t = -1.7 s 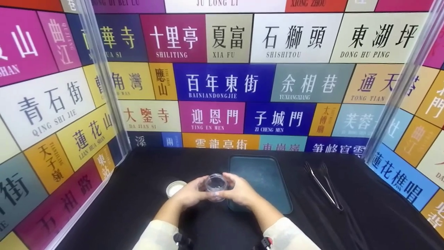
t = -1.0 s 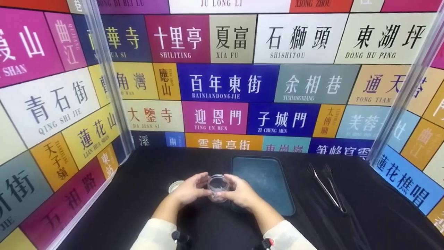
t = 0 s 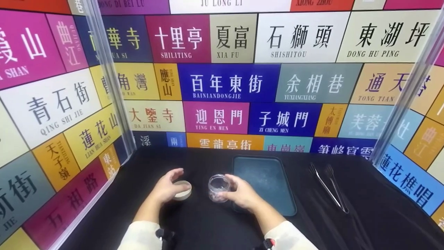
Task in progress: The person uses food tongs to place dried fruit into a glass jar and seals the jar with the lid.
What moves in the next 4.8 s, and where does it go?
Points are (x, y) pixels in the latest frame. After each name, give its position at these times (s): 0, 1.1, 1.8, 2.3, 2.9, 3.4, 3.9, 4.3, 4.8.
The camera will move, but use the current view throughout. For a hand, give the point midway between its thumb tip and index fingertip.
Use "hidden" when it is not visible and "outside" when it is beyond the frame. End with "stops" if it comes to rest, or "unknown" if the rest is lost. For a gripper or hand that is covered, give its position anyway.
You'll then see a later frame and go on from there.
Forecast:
white round jar lid: (182, 190) (181, 187) (187, 181) (191, 180) (195, 179) (198, 177) (200, 174) (207, 175) (213, 176)
left hand: (191, 175) (186, 183) (193, 175) (197, 175) (201, 176) (203, 172) (206, 170) (212, 170) (217, 171)

